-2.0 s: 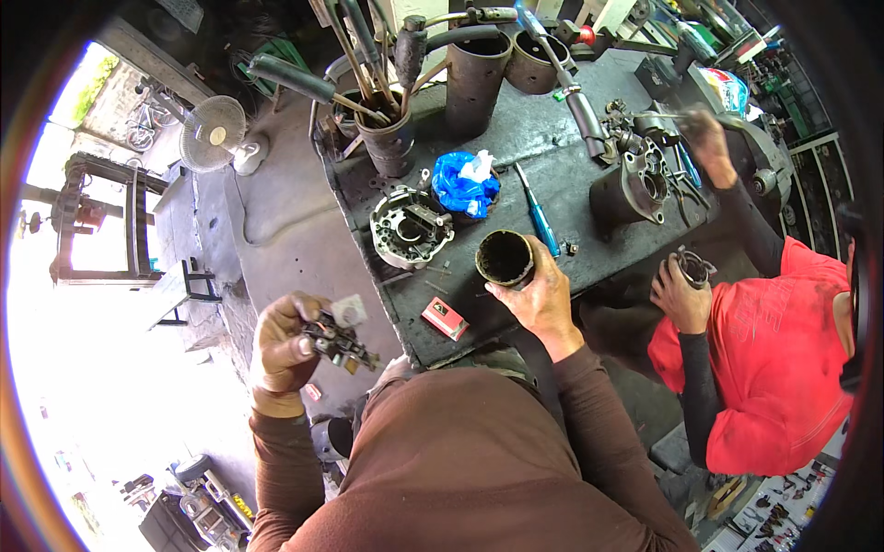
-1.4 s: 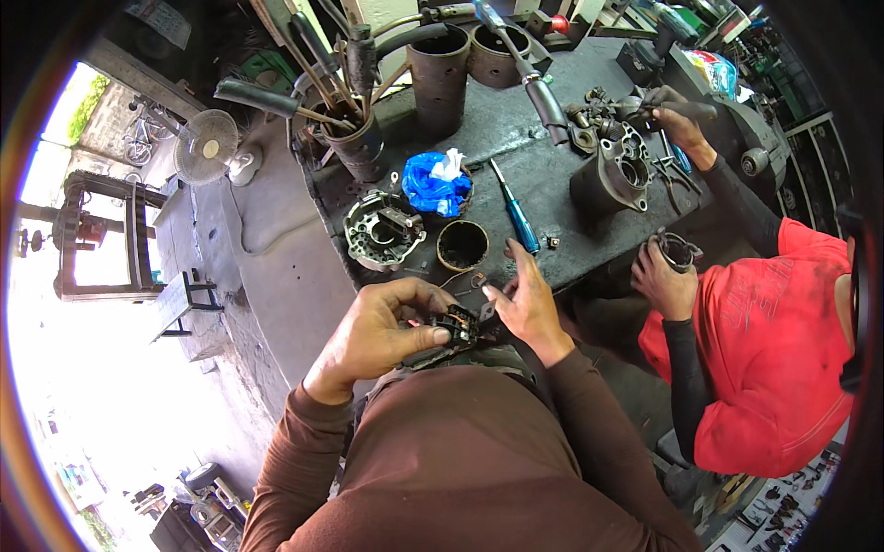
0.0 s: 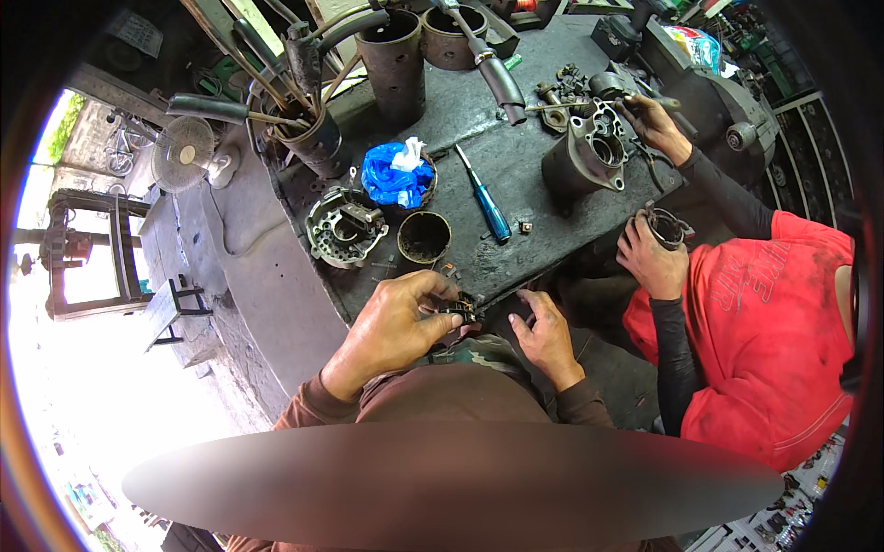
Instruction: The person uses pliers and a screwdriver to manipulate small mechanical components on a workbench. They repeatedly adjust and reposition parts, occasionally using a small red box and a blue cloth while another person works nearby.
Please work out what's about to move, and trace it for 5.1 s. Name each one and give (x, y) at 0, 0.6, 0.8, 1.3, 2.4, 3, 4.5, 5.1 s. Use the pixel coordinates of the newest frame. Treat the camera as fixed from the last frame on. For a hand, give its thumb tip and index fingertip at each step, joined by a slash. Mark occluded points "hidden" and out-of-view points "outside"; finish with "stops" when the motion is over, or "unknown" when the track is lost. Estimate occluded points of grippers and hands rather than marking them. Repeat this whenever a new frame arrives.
black alternator brush holder assembly: (456, 312) (461, 318) (463, 311) (406, 341) (295, 349) (279, 327) (271, 284) (259, 321)
large soldering iron: (482, 51) (482, 51) (482, 51) (482, 51) hidden hidden (507, 97) (396, 271)
left hand: (453, 321)/(448, 295) (457, 327)/(455, 303) (462, 320)/(456, 299) (393, 353)/(386, 321) (282, 364)/(276, 340) (267, 341)/(269, 321) (262, 292)/(259, 277) (258, 339)/(245, 319)
right hand: (514, 317)/(520, 293) (515, 313)/(520, 293) (514, 312)/(520, 291) (510, 311)/(514, 294) (341, 8)/(342, 1) (331, 54)/(317, 44) (516, 125)/(537, 116) (456, 303)/(466, 294)

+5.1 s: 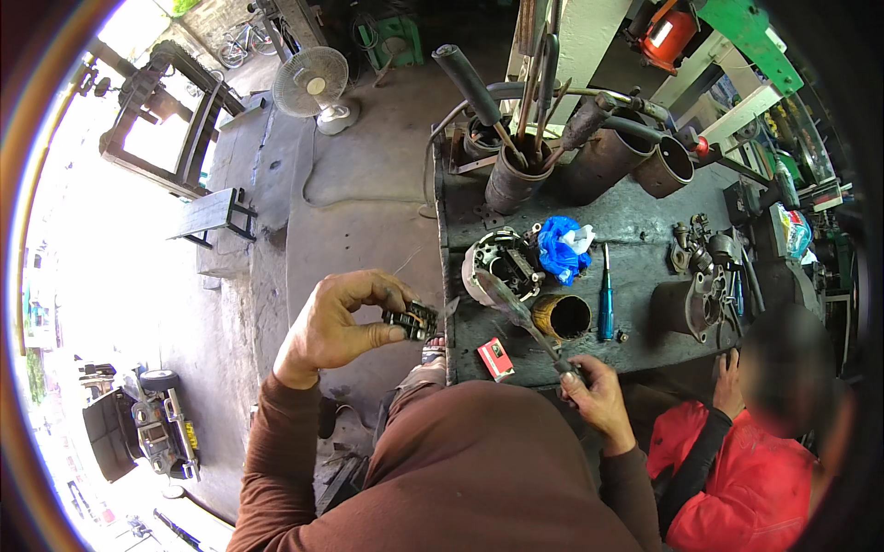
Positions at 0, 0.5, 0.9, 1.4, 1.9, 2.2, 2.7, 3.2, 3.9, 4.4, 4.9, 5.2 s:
black alternator brush holder assembly: (413, 322) (429, 352) (430, 361) (425, 363) (424, 363) (424, 366) (426, 369) (426, 364) (428, 364) (429, 362) (389, 284) (411, 284)
left hand: (401, 337)/(397, 312) (417, 374)/(415, 339) (420, 386)/(411, 347) (414, 390)/(407, 349) (413, 389)/(406, 350) (413, 390)/(405, 351) (414, 391)/(408, 354) (413, 389)/(408, 349) (414, 384)/(410, 351) (413, 383)/(409, 349) (386, 295)/(374, 275) (410, 299)/(398, 278)
right hand: (558, 376)/(563, 370) (549, 369)/(549, 363) (544, 371)/(555, 355) stops

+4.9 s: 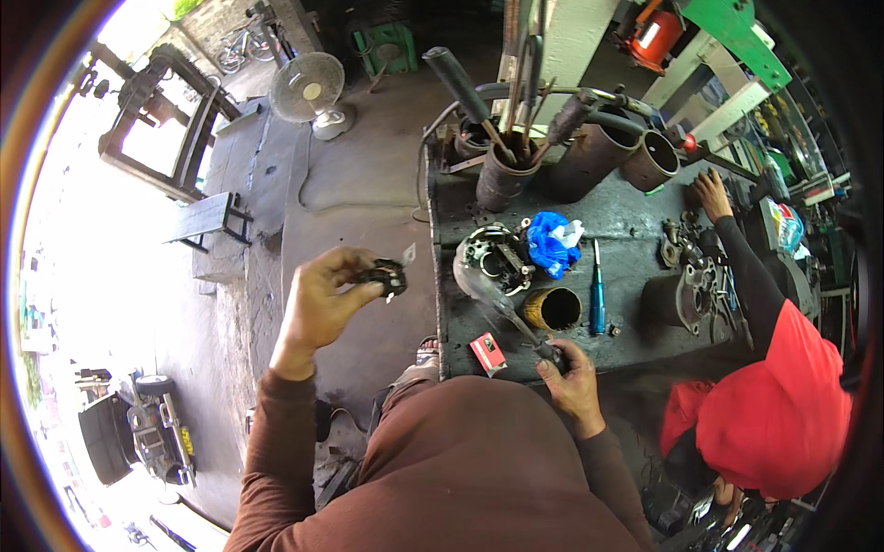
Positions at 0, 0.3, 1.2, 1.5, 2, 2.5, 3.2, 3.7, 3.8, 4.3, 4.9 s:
black alternator brush holder assembly: (383, 276) (404, 277) (421, 283) (421, 279) (436, 272) (459, 265) (476, 266) (480, 279) (480, 282) (440, 299) (397, 288)
large soldering iron: (519, 323) (517, 326) (512, 328) (521, 318) (537, 292) (551, 274) (582, 300) (583, 298) (583, 295) (511, 285) (454, 275)
left hand: (379, 287)/(368, 268) (403, 291)/(392, 271) (418, 297)/(413, 278) (421, 292)/(416, 273) (441, 286)/(427, 268) (460, 282)/(443, 262) (479, 283)/(462, 268) (479, 285)/(474, 266) (477, 286)/(476, 270) (435, 307)/(435, 295) (404, 303)/(389, 287)
right hand: (533, 363)/(547, 346) (533, 363)/(547, 347) (533, 364)/(551, 343) (552, 354)/(576, 333) (598, 337)/(626, 304) (631, 311)/(653, 259) (650, 349)/(672, 315) (665, 341)/(682, 297) (664, 336)/(682, 290) (597, 303)/(577, 254) (526, 299)/(506, 247)

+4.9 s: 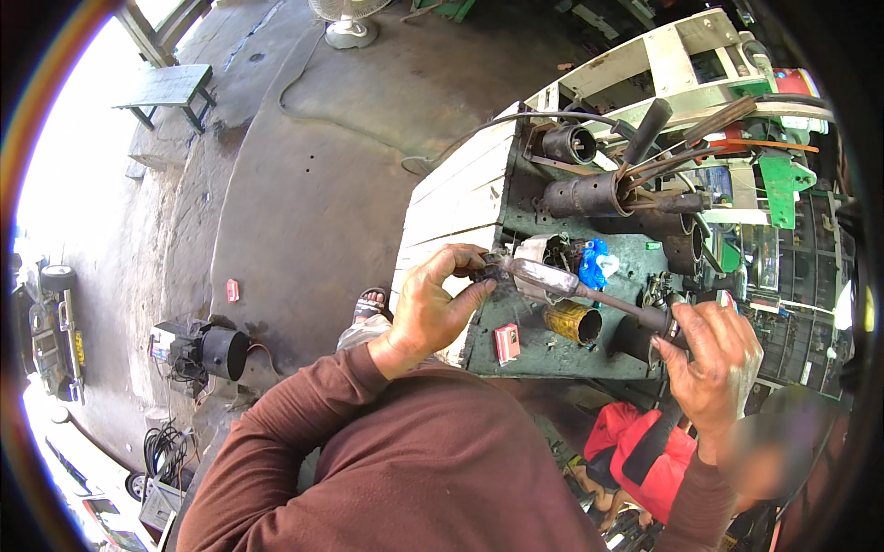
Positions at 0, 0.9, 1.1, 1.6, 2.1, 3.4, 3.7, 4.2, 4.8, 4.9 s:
black alternator brush holder assembly: (488, 268) (437, 292) (423, 318) (379, 383) (370, 374) (494, 253) (395, 182) (299, 202) (339, 259) (353, 276)
large soldering iron: (601, 297) (541, 300) (516, 334) (431, 402) (457, 387) (591, 347) (667, 336) (690, 261) stops
left hand: (490, 286)/(479, 263) (432, 298)/(418, 277) (417, 327)/(403, 309) (374, 394)/(361, 382) (356, 384)/(347, 367) (484, 269)/(482, 251) (388, 184)/(386, 181) (296, 198)/(295, 198) (331, 263)/(324, 253) (348, 284)/(339, 270)
right hand: (662, 343)/(680, 310) (638, 300)/(643, 270) (613, 306)/(612, 288) (521, 345)/(498, 337) (591, 366)/(593, 351) (596, 396)/(622, 386) (630, 372)/(623, 374) (680, 275)/(668, 279) (652, 331)/(677, 331) (608, 353)/(633, 344)

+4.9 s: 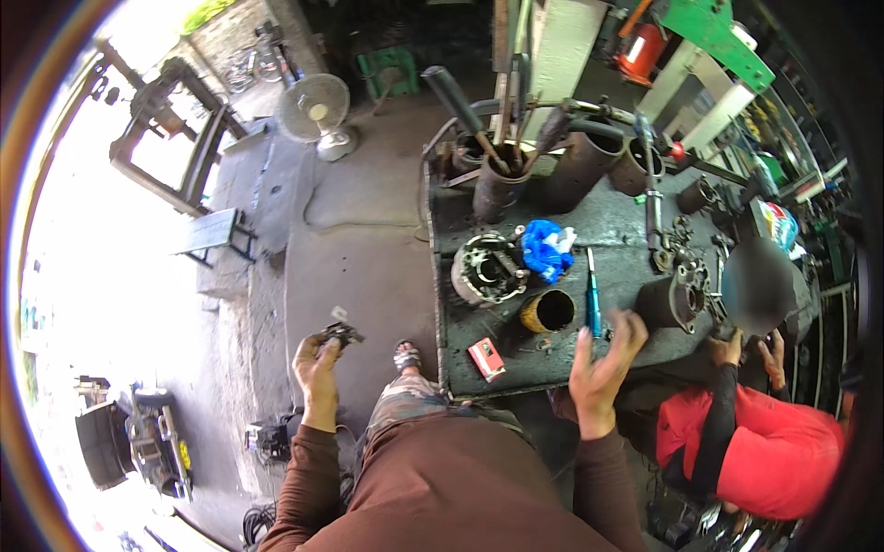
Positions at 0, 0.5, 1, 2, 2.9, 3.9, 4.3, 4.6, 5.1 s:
black alternator brush holder assembly: (340, 334) (379, 309) (357, 371) (453, 362) (458, 325) (442, 389) (424, 385) (449, 371) (481, 389)
left hand: (335, 340)/(329, 332) (368, 314)/(365, 304) (350, 384)/(342, 365) (436, 368)/(435, 348) (447, 327)/(451, 308) (432, 396)/(428, 369) (414, 390)/(411, 367) (440, 381)/(434, 360) (479, 397)/(469, 380)
right hand: (589, 331)/(615, 309) (483, 390)/(486, 378) (399, 412)/(404, 401) (479, 362)/(478, 361) (513, 429)/(527, 418) (531, 446)/(530, 449) (575, 416)/(581, 410) (593, 362)/(596, 348) (559, 336)/(561, 329)

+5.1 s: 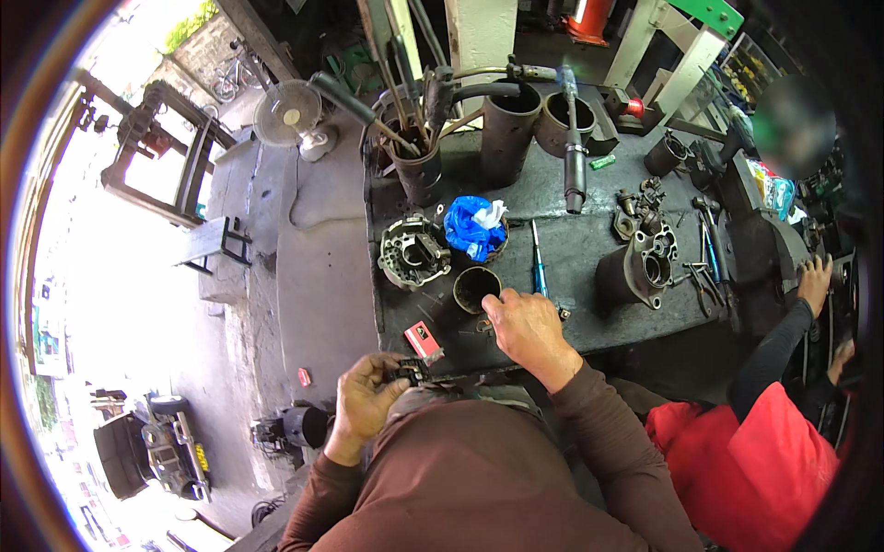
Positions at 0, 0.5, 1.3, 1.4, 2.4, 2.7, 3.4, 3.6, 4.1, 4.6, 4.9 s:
black alternator brush holder assembly: (407, 373) (383, 342) (394, 315) (395, 314) (382, 312) (373, 324) (383, 331) (400, 333) (420, 331) (430, 324) (422, 317)
thin piece of solder wire: hidden hidden (411, 298) (411, 298) (411, 298) (411, 298) (411, 298) (411, 298) (411, 298) (414, 309) (415, 316)
left hand: (406, 381)/(396, 363) (379, 350)/(372, 331) (395, 331)/(382, 314) (397, 331)/(384, 314) (379, 327)/(367, 308) (349, 334)/(346, 311) (346, 331)/(361, 307) (363, 332)/(373, 314) (420, 339)/(412, 324) (425, 335)/(419, 318) (419, 326)/(413, 310)
right hand: (496, 317)/(496, 310) (499, 311)/(499, 298) (419, 379)/(412, 309) (418, 377)/(410, 307) (500, 351)/(516, 299) (491, 342)/(509, 292) (399, 312)/(393, 309) (412, 305)/(407, 305) (518, 349)/(519, 345) (482, 358)/(485, 352) (433, 348)/(436, 353)

